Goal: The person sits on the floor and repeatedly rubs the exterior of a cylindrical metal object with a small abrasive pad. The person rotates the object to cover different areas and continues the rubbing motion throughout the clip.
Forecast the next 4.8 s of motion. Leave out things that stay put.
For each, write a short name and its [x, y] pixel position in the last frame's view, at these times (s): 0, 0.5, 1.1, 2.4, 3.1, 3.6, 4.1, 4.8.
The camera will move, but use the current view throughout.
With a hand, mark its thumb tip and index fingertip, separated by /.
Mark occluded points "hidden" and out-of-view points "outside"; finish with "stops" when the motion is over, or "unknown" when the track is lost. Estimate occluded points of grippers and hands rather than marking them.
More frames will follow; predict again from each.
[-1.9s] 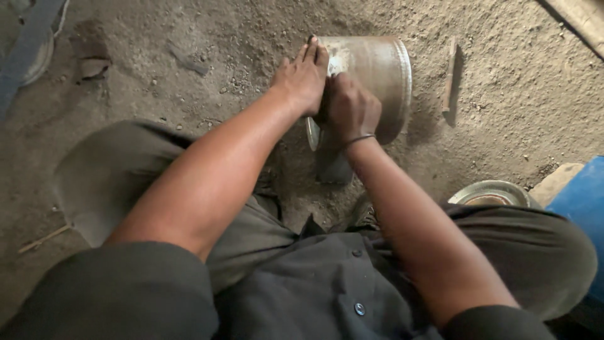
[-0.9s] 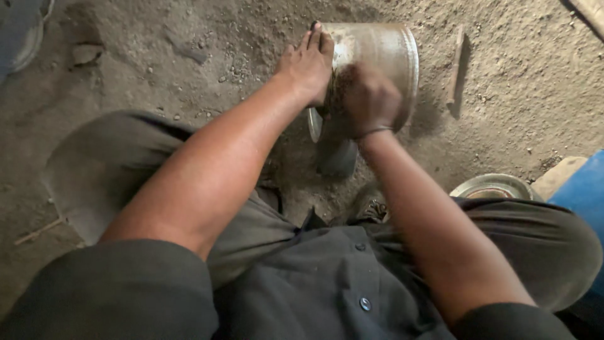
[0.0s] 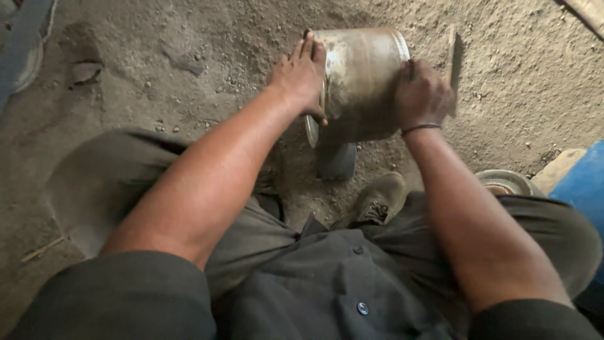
small abrasive pad: [405, 72] [418, 76] [411, 74] hidden hidden [326, 88] [335, 87] hidden
left hand: [323, 127]/[314, 41] [324, 127]/[316, 39] [324, 128]/[316, 40] [318, 114]/[320, 37] [313, 102]/[314, 32] [310, 96]/[316, 32] [318, 112]/[317, 31] [322, 126]/[313, 43]
right hand: [407, 58]/[406, 75] [416, 65]/[418, 76] [412, 62]/[413, 77] [356, 79]/[353, 86] [348, 76]/[351, 91] [327, 88]/[336, 90] [344, 78]/[346, 87] [380, 70]/[384, 85]

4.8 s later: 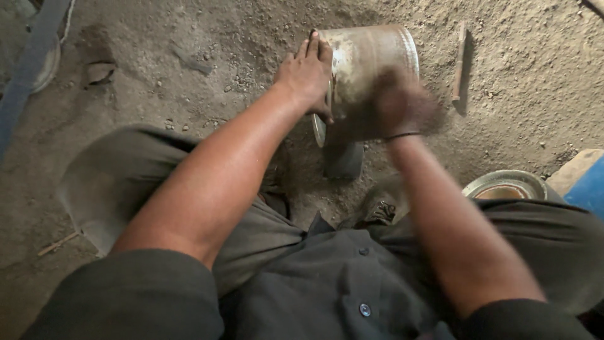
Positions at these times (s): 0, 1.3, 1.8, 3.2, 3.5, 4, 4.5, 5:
small abrasive pad: hidden hidden [410, 72] [338, 83] [407, 70] [417, 71] [415, 70] [410, 76]
left hand: [329, 125]/[320, 42] [326, 128]/[320, 44] [327, 126]/[317, 43] [317, 94]/[323, 30] [328, 126]/[320, 44] [328, 126]/[321, 42] [328, 125]/[321, 44] [331, 129]/[324, 42]
right hand: [388, 68]/[392, 83] [399, 62]/[401, 75] [415, 58]/[413, 74] [350, 76]/[348, 84] [413, 57]/[410, 73] [417, 59]/[413, 73] [416, 53]/[414, 68] [407, 57]/[409, 70]

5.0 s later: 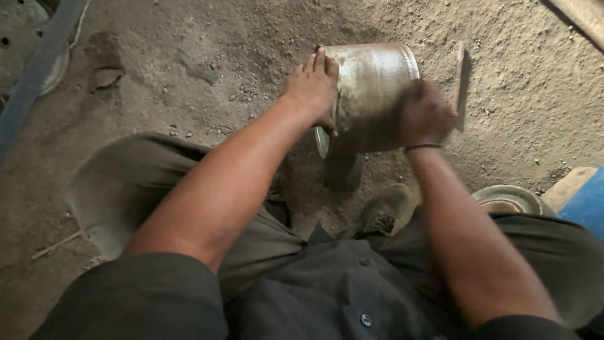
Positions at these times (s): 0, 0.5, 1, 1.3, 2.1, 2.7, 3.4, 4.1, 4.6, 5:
small abrasive pad: [411, 92] hidden hidden hidden hidden hidden [400, 96] [359, 103] [363, 101] [418, 94]
left hand: [333, 140]/[328, 56] [330, 137]/[325, 59] [329, 137]/[324, 54] [325, 123]/[325, 54] [334, 138]/[327, 54] [332, 136]/[327, 54] [330, 137]/[328, 57] [331, 129]/[327, 51] [331, 136]/[328, 57] [331, 137]/[328, 54]
right hand: [408, 73]/[409, 86] [393, 77]/[398, 90] [379, 83]/[382, 100] [368, 89]/[363, 91] [393, 80]/[394, 93] [406, 77]/[403, 88] [408, 80]/[408, 94] [368, 100]/[361, 94] [368, 96]/[369, 97] [424, 78]/[428, 91]

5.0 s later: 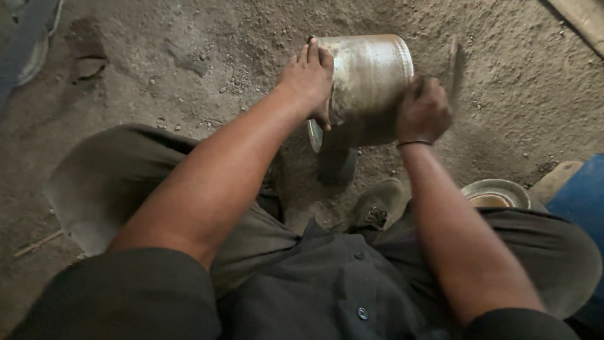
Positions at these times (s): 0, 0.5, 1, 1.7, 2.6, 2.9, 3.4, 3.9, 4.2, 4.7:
small abrasive pad: [412, 88] [407, 88] [405, 89] hidden [344, 101] [347, 53] [347, 63] [348, 80] [348, 74] [348, 65]
left hand: [324, 131]/[321, 45] [324, 131]/[319, 46] [322, 132]/[319, 45] [323, 130]/[320, 47] [330, 122]/[323, 45] [328, 112]/[324, 39] [323, 108]/[330, 36] [325, 113]/[331, 40] [329, 110]/[329, 34] [329, 123]/[326, 42]
right hand: [418, 72]/[422, 85] [400, 76]/[405, 87] [406, 71]/[407, 86] [394, 71]/[393, 81] [339, 88]/[350, 93] [343, 35]/[349, 49] [341, 40]/[347, 55] [345, 61]/[351, 77] [337, 69]/[347, 78] [345, 49]/[350, 59]

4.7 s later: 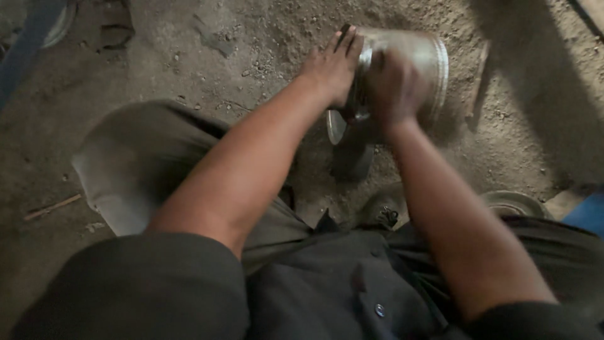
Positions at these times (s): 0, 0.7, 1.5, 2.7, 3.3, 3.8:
small abrasive pad: [377, 60] [364, 110] [372, 41] [375, 41] [372, 63] [372, 41]
right hand: [376, 42]/[380, 54] [360, 86]/[368, 99] [370, 35]/[376, 53] [375, 26]/[378, 44] [373, 52]/[376, 72] [372, 26]/[379, 40]

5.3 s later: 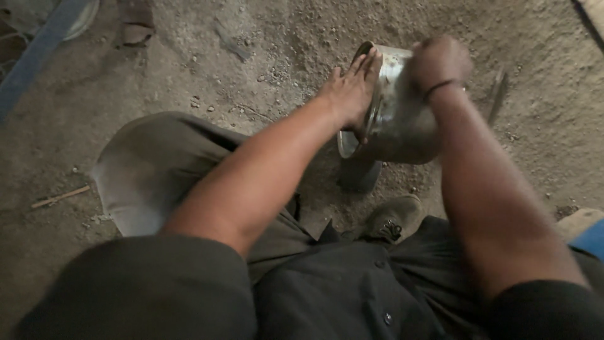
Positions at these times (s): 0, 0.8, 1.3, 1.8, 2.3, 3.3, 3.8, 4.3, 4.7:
small abrasive pad: hidden hidden hidden hidden hidden [379, 71] [372, 65] [367, 68] [438, 77]
left hand: [366, 146]/[373, 50] [363, 146]/[373, 50] [364, 145]/[373, 48] [361, 139]/[366, 48] [360, 141]/[362, 48] [361, 135]/[359, 45] [362, 138]/[353, 48] [360, 140]/[352, 87] [356, 141]/[355, 56]
right hand: [417, 40]/[423, 49] [409, 38]/[416, 52] [440, 59]/[441, 71] [444, 70]/[447, 82] [411, 77]/[420, 89] [386, 67]/[391, 75] [382, 64]/[383, 74] [376, 62]/[379, 74] [435, 71]/[435, 90]

